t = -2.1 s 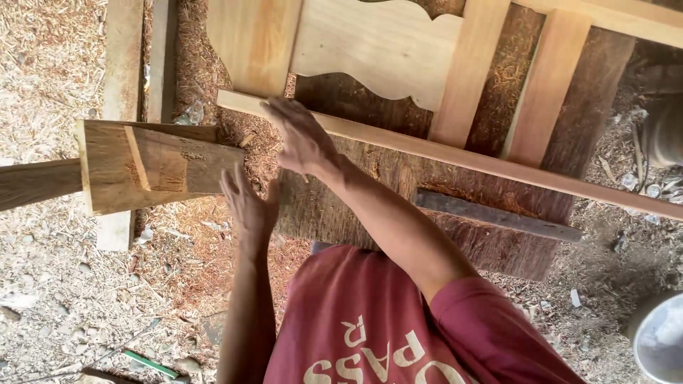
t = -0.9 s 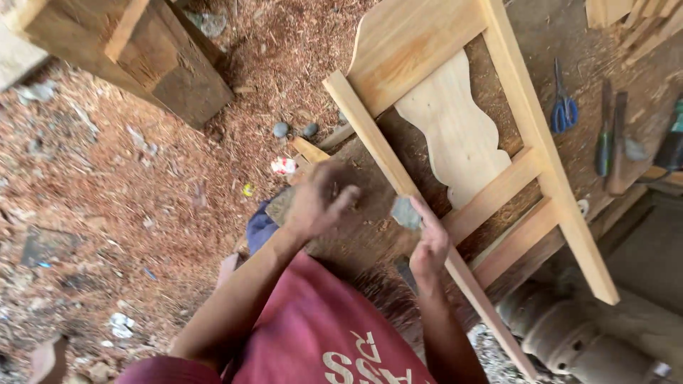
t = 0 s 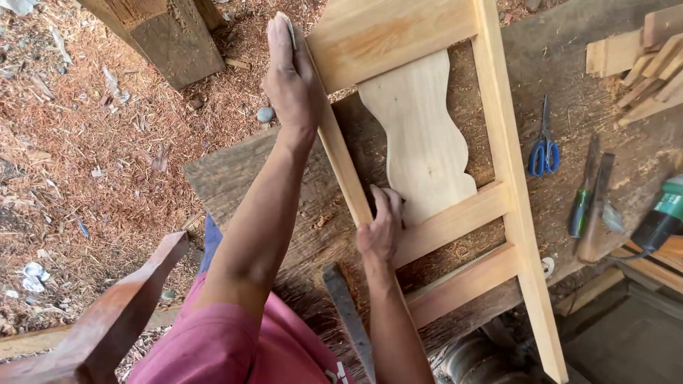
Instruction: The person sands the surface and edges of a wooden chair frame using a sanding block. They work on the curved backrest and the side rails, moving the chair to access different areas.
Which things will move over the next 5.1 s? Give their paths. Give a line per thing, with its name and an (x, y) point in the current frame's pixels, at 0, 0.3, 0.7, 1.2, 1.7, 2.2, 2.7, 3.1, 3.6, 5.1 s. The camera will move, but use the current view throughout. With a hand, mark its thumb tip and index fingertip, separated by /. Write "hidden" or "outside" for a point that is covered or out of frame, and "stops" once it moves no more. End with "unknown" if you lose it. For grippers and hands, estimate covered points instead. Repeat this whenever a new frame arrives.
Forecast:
small folded piece of sandpaper: (289, 34) (328, 132) (316, 85) (317, 107) (324, 117) (321, 94) (306, 49) (336, 125) hidden hidden
left hand: (301, 41)/(278, 18) (340, 140)/(319, 115) (323, 95)/(307, 71) (327, 114)/(316, 92) (328, 129)/(322, 103) (310, 118)/(315, 81) (285, 93)/(304, 44) (303, 142)/(335, 114) (328, 151)/(347, 124) (304, 127)/(335, 93)
right hand: (365, 226)/(373, 185) (363, 227)/(373, 182) (357, 215)/(370, 185) (354, 224)/(367, 186) (357, 208)/(369, 188) (365, 215)/(370, 187) stops

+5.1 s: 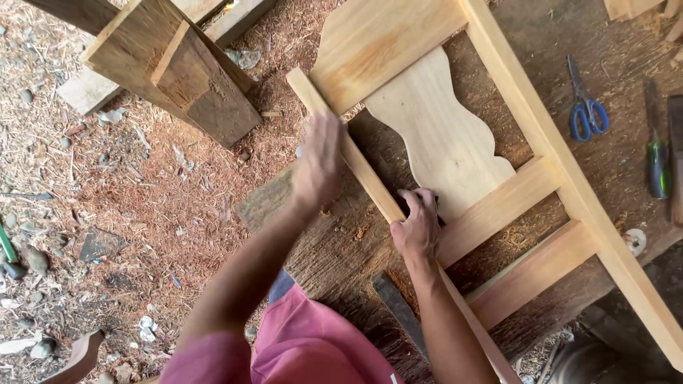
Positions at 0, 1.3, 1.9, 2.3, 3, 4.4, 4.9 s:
small folded piece of sandpaper: hidden (320, 112) (287, 67) (279, 73) (336, 137) (309, 93) (362, 166)
wooden chair back frame: (482, 197) (477, 200) (478, 196) (478, 197) (479, 196) (497, 204) (495, 215)
left hand: (318, 150)/(337, 114) (303, 155)/(310, 106) (285, 128)/(283, 69) (287, 93)/(288, 82) (346, 148)/(325, 129) (330, 121)/(306, 99) (365, 183)/(354, 161)
right hand: (398, 225)/(399, 195) (400, 226)/(400, 195) (400, 226)/(399, 195) (401, 224)/(402, 194) (405, 222)/(405, 196) (437, 244)/(435, 204) (480, 303)/(482, 281)

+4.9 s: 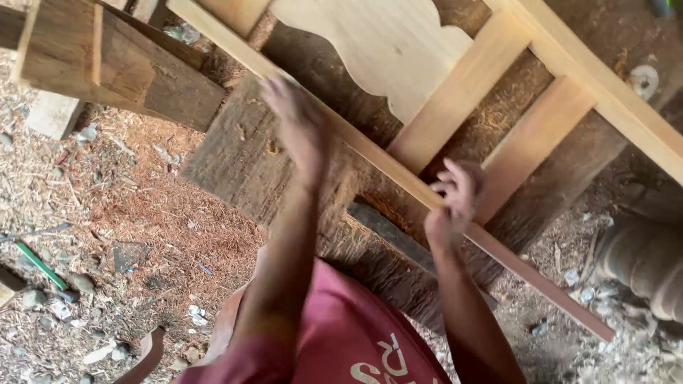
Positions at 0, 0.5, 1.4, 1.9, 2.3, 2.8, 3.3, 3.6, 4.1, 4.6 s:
small folded piece of sandpaper: (286, 81) (380, 149) (263, 75) (199, 33) outside hidden hidden hidden hidden (579, 319)
left hand: (298, 100)/(273, 77) (378, 161)/(376, 140) (268, 97)/(263, 71) (265, 80)/(256, 56) (180, 42)/outside (231, 66)/(218, 19) (229, 67)/(235, 20) (130, 41)/outside (373, 181)/(375, 191) (571, 320)/(567, 306)
right hand: (450, 191)/(448, 166) (498, 268)/(514, 216) (499, 253)/(514, 220) (491, 250)/(505, 215) (490, 247)/(501, 218) (489, 245)/(503, 215) (495, 247)/(506, 213) (484, 249)/(514, 215) (505, 285)/(509, 246) (657, 370)/(582, 320)

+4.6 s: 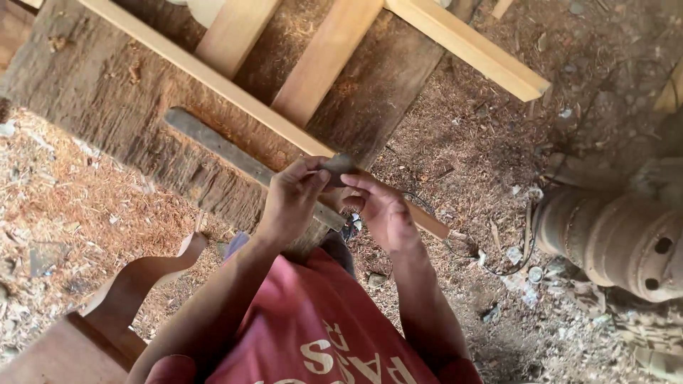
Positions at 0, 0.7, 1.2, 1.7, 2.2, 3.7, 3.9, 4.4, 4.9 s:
small folded piece of sandpaper: (337, 170) (244, 40) outside outside outside outside outside outside outside
left hand: (330, 171)/(332, 162) (236, 38)/(241, 20) outside outside outside outside stops
right hand: (407, 207)/(352, 178) (263, 58)/(252, 34) (330, 44)/outside (313, 42)/outside (312, 29)/outside (319, 41)/outside (321, 32)/outside (327, 8)/outside (313, 49)/outside

